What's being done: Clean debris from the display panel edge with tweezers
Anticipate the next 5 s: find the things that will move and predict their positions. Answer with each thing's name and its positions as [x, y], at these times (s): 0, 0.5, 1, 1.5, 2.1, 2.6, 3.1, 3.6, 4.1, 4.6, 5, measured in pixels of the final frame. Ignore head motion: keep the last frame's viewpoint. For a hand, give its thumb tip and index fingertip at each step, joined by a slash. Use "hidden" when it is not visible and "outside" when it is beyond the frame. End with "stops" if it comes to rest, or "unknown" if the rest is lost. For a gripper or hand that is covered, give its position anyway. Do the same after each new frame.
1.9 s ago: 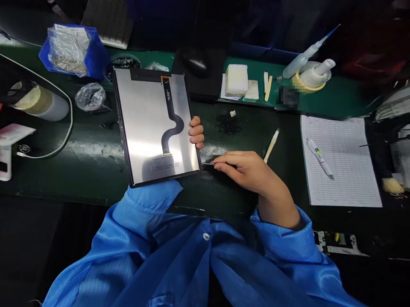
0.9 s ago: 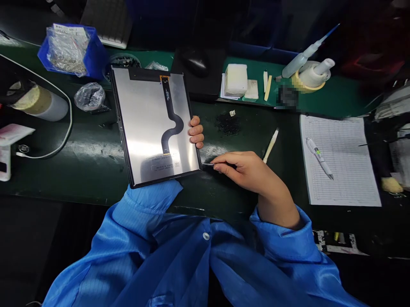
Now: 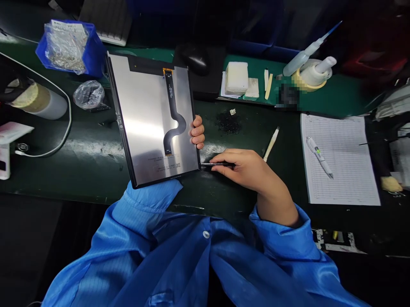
silver display panel with ribbon cable: [157, 122] [160, 118] [150, 126] stops
left hand: [192, 119]/[193, 125] [199, 124]/[197, 128] [185, 110]/[188, 118] [184, 112]/[186, 119] [179, 113]/[188, 118] [179, 111]/[188, 118] [183, 112]/[184, 120] stops

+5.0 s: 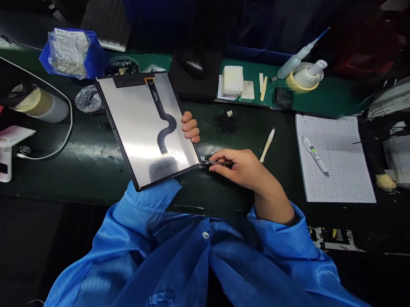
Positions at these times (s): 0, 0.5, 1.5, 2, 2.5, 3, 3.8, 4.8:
silver display panel with ribbon cable: [149, 130] [149, 129] [149, 129] [150, 130] [149, 130] [148, 130] [142, 136] [141, 138]
small metal tweezers: [216, 163] [216, 164] [216, 164] [217, 163] [216, 164] [216, 164] [216, 158] [219, 155]
left hand: [181, 113]/[183, 121] [179, 113]/[183, 121] [180, 113]/[183, 121] [182, 114]/[183, 121] [181, 113]/[182, 122] [177, 111]/[182, 121] [163, 108]/[172, 120] [158, 109]/[167, 121]
right hand: [210, 167]/[208, 163] [210, 168]/[209, 163] [210, 169]/[208, 163] [211, 166]/[207, 166] [211, 168]/[208, 164] [210, 169]/[208, 164] [211, 161]/[208, 154] [216, 155]/[210, 154]

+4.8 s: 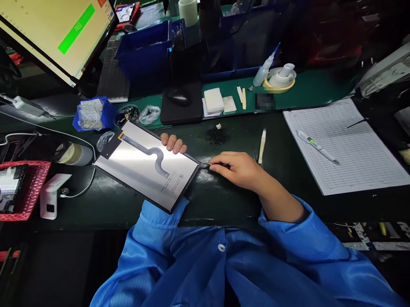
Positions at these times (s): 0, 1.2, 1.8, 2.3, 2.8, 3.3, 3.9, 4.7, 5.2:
silver display panel with ribbon cable: [147, 165] [147, 167] [147, 168] [145, 170] [143, 173] stops
left hand: [157, 139]/[165, 147] [153, 140]/[164, 147] [151, 141]/[162, 147] [151, 138]/[159, 147] [133, 135]/[157, 147] [131, 137]/[159, 146] [139, 134]/[162, 147] [146, 134]/[163, 133] [137, 135]/[161, 141]
right hand: [211, 167]/[207, 167] [211, 166]/[207, 167] [211, 168]/[209, 165] [213, 161]/[208, 164] [213, 162]/[210, 158] [213, 162]/[209, 162] [211, 165]/[210, 161] [213, 162]/[209, 163] [212, 164]/[208, 159]

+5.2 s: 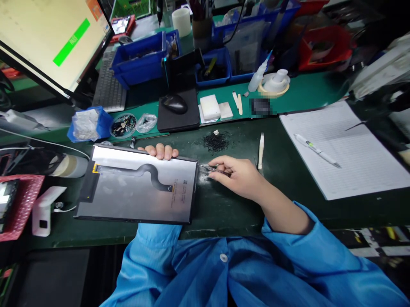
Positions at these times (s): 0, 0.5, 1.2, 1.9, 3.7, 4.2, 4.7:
left hand: [132, 146]/[158, 151] [139, 146]/[161, 150] [136, 149]/[164, 151] [131, 152]/[159, 154] [134, 149]/[158, 152] [144, 146]/[160, 144] unknown

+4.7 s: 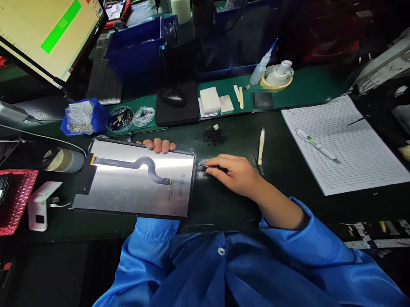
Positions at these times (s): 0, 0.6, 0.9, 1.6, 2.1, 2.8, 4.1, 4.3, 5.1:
small metal tweezers: [212, 167] [213, 170] [213, 168] [211, 168] [212, 169] [212, 169] [212, 170] [212, 170] [211, 176]
right hand: [208, 169]/[204, 168] [207, 172]/[203, 168] [208, 169]/[202, 168] [208, 170]/[204, 171] [207, 172]/[204, 169] [207, 174]/[203, 170] [206, 173]/[204, 173] [206, 172]/[203, 171] [205, 176]/[200, 177]

